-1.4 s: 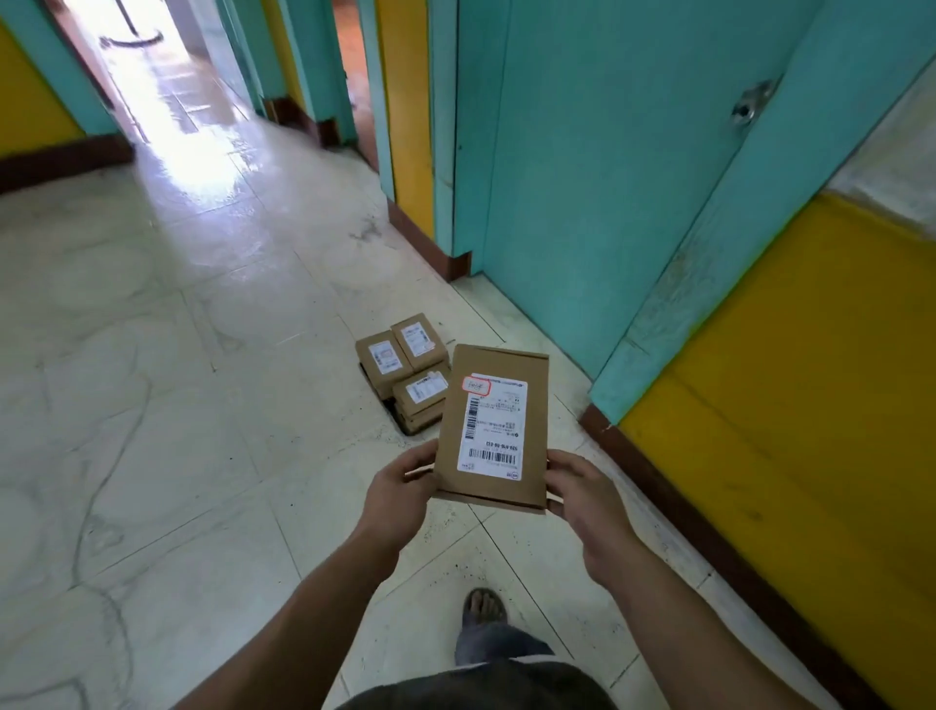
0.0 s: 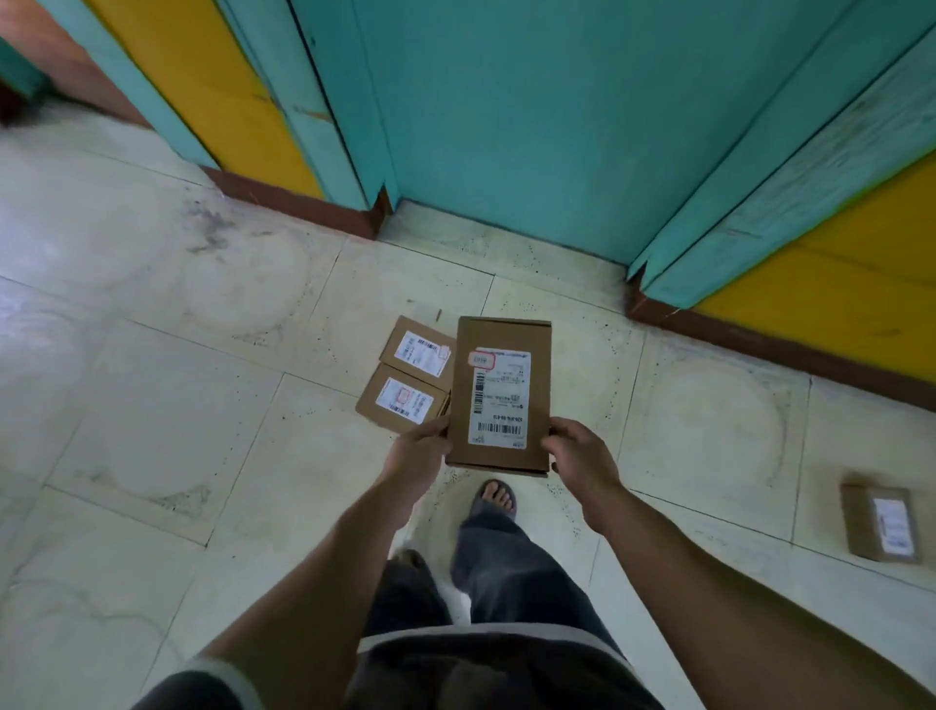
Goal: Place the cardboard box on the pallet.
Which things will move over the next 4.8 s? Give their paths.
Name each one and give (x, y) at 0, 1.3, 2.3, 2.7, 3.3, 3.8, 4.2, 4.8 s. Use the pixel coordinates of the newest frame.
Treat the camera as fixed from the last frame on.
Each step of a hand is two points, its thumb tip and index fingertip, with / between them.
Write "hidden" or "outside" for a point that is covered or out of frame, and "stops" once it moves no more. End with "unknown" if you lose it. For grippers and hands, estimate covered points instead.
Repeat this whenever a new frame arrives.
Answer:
flat cardboard box with white label and red-outlined sticker: (500, 395) (498, 414) (488, 408) (479, 411) (479, 411) (479, 411) (479, 411) hidden
left hand: (452, 440)/(473, 422) (448, 413)/(461, 407) (447, 414)/(449, 406) (438, 409)/(445, 407) (461, 327)/(473, 322) (573, 366)/(594, 361) outside outside
right hand: (545, 434)/(534, 419) (491, 424)/(490, 417) (487, 425)/(487, 418) (498, 438)/(498, 431) (538, 418)/(541, 413) (643, 524)/(662, 493) outside outside

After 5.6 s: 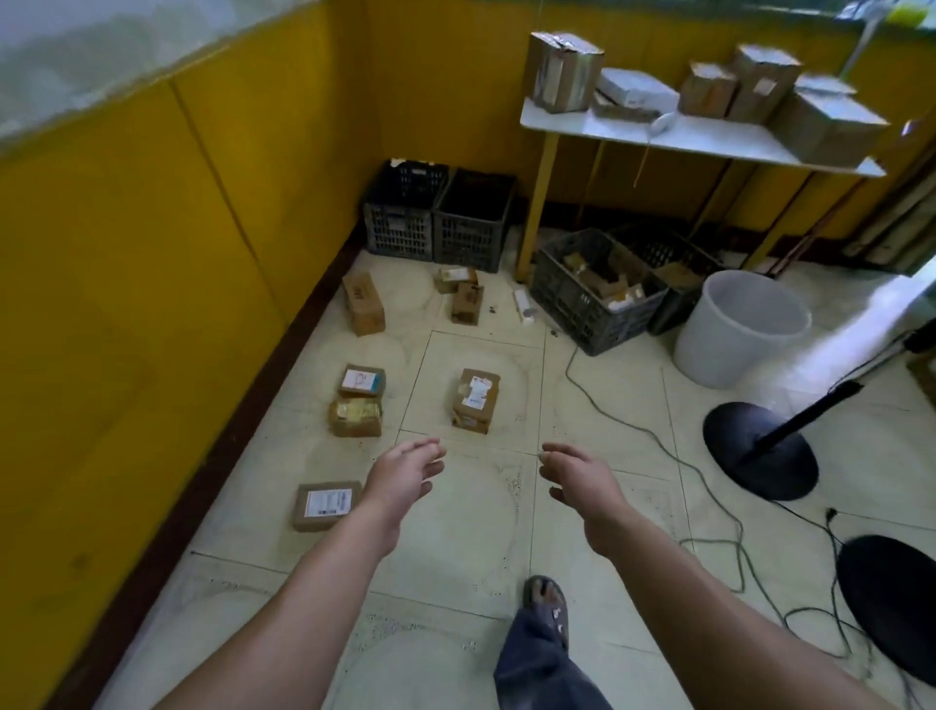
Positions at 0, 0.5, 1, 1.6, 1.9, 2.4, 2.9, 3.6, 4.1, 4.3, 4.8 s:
cardboard box with yellow tape and white label: (475, 400) (475, 400) (475, 400) (475, 400) (476, 397) (477, 398) (437, 358) (404, 270) (414, 263) (420, 294) (486, 497)
left hand: (434, 444)/(442, 437) (466, 343)/(470, 343) (433, 323)/(437, 320) (463, 373)/(463, 373) (475, 393)/(476, 400) (473, 393)/(476, 397) (434, 361)/(425, 364) (410, 261)/(393, 264) (472, 249)/(450, 256) (498, 275)/(477, 285) (638, 494)/(615, 519)
right hand: (545, 457)/(540, 445) (546, 320)/(541, 321) (494, 307)/(492, 311) (491, 350)/(490, 355) (486, 365)/(487, 363) (487, 368)/(487, 372) (454, 315)/(447, 316) (437, 215)/(430, 207) (453, 189)/(437, 189) (456, 214)/(437, 217) (506, 371)/(485, 382)

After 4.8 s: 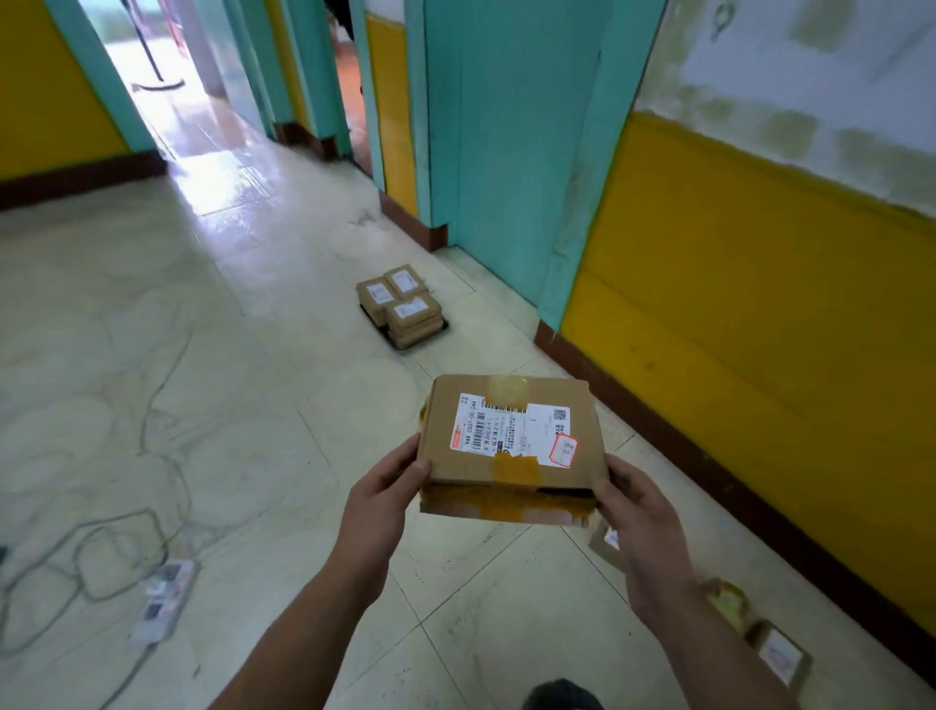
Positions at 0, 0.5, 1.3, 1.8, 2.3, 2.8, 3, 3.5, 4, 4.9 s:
cardboard box with yellow tape and white label: (510, 442) (403, 293) (279, 155) (304, 130) (328, 130) (349, 165) (364, 191) (394, 234) (399, 245) (389, 229)
left hand: (424, 457)/(427, 429) (345, 315)/(347, 303) (244, 172)/(249, 164) (277, 146)/(283, 143) (307, 149)/(315, 144) (330, 180)/(342, 177) (344, 206)/(355, 203) (374, 243)/(384, 242) (380, 254)/(389, 253) (375, 241)/(381, 240)
right hand: (595, 471)/(593, 448) (464, 317)/(464, 304) (326, 185)/(329, 178) (339, 168)/(341, 158) (347, 167)/(355, 165) (353, 202)/(359, 199) (365, 225)/(370, 222) (396, 266)/(399, 264) (398, 277)/(404, 276) (393, 265)/(399, 267)

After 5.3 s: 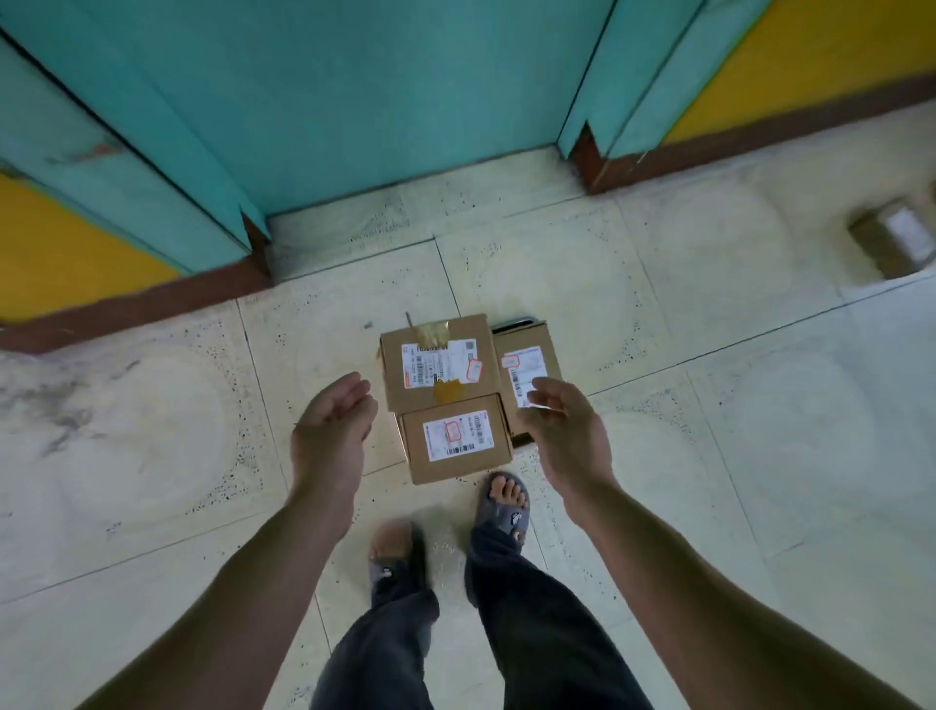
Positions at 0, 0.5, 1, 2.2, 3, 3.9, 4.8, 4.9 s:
small cardboard box with white label and black printed logo: (894, 239) (894, 239) (894, 239) (894, 239) (894, 239) (894, 239) outside outside
left hand: (374, 401)/(363, 372) (469, 407)/(503, 370) unknown
right hand: (522, 406)/(527, 380) (800, 593)/(813, 506) unknown

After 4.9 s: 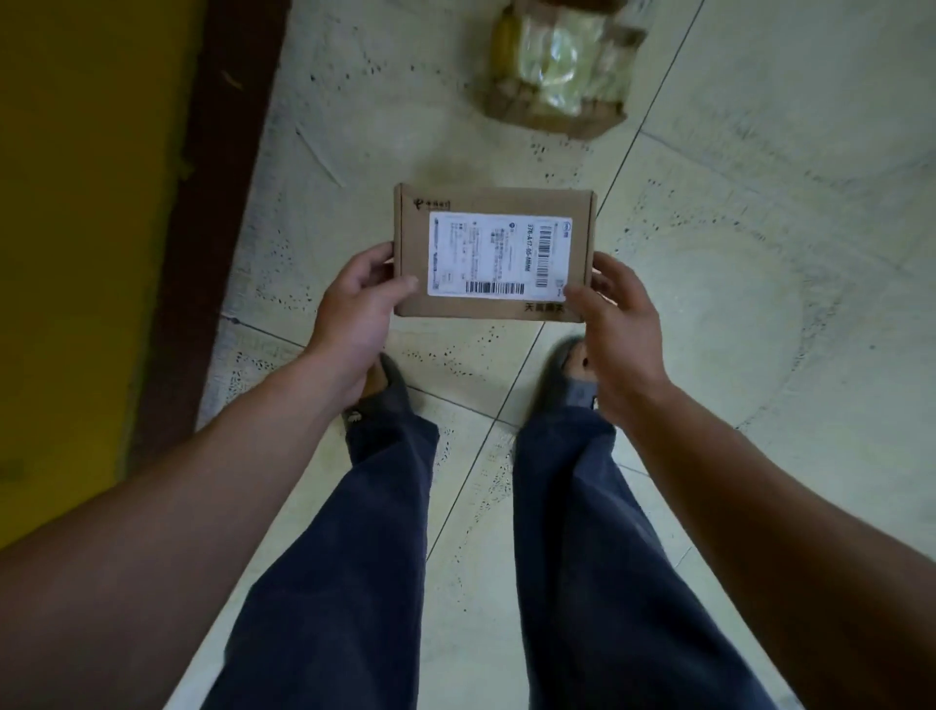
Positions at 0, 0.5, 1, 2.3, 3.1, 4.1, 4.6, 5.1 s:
small cardboard box with white label and black printed logo: (494, 253) (783, 25) hidden hidden hidden outside outside outside

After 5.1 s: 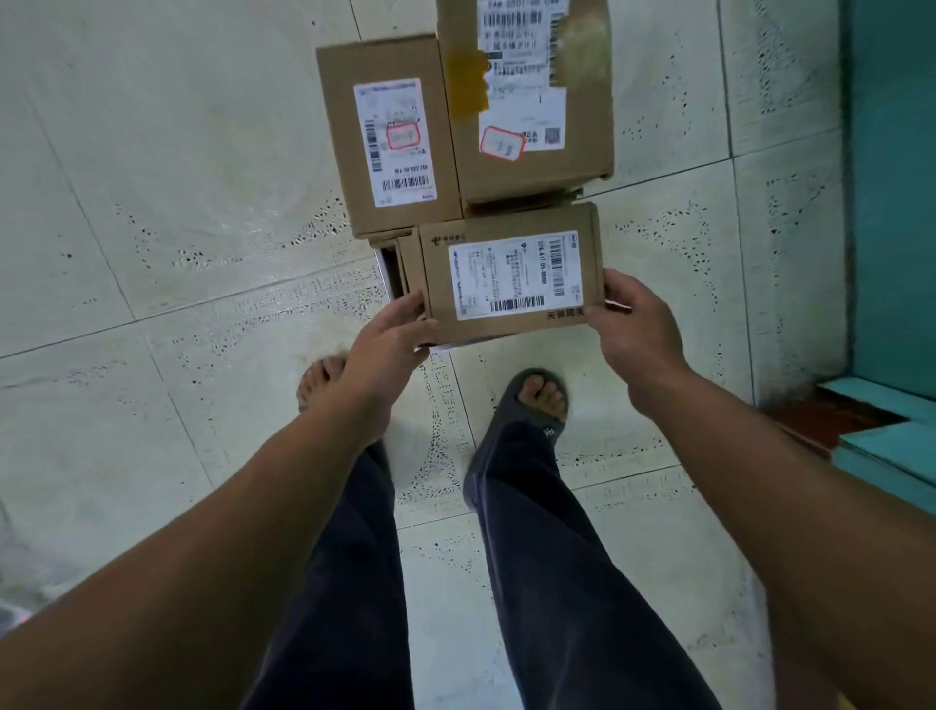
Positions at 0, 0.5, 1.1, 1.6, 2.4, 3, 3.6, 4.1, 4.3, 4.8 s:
small cardboard box with white label and black printed logo: (510, 274) (506, 277) (506, 293) (506, 293) (506, 293) (506, 293) hidden hidden hidden hidden
left hand: (431, 329)/(427, 293) (436, 324)/(429, 301) (370, 325)/(380, 282) unknown
right hand: (588, 299)/(574, 278) (583, 302)/(574, 281) (659, 329)/(668, 276) unknown

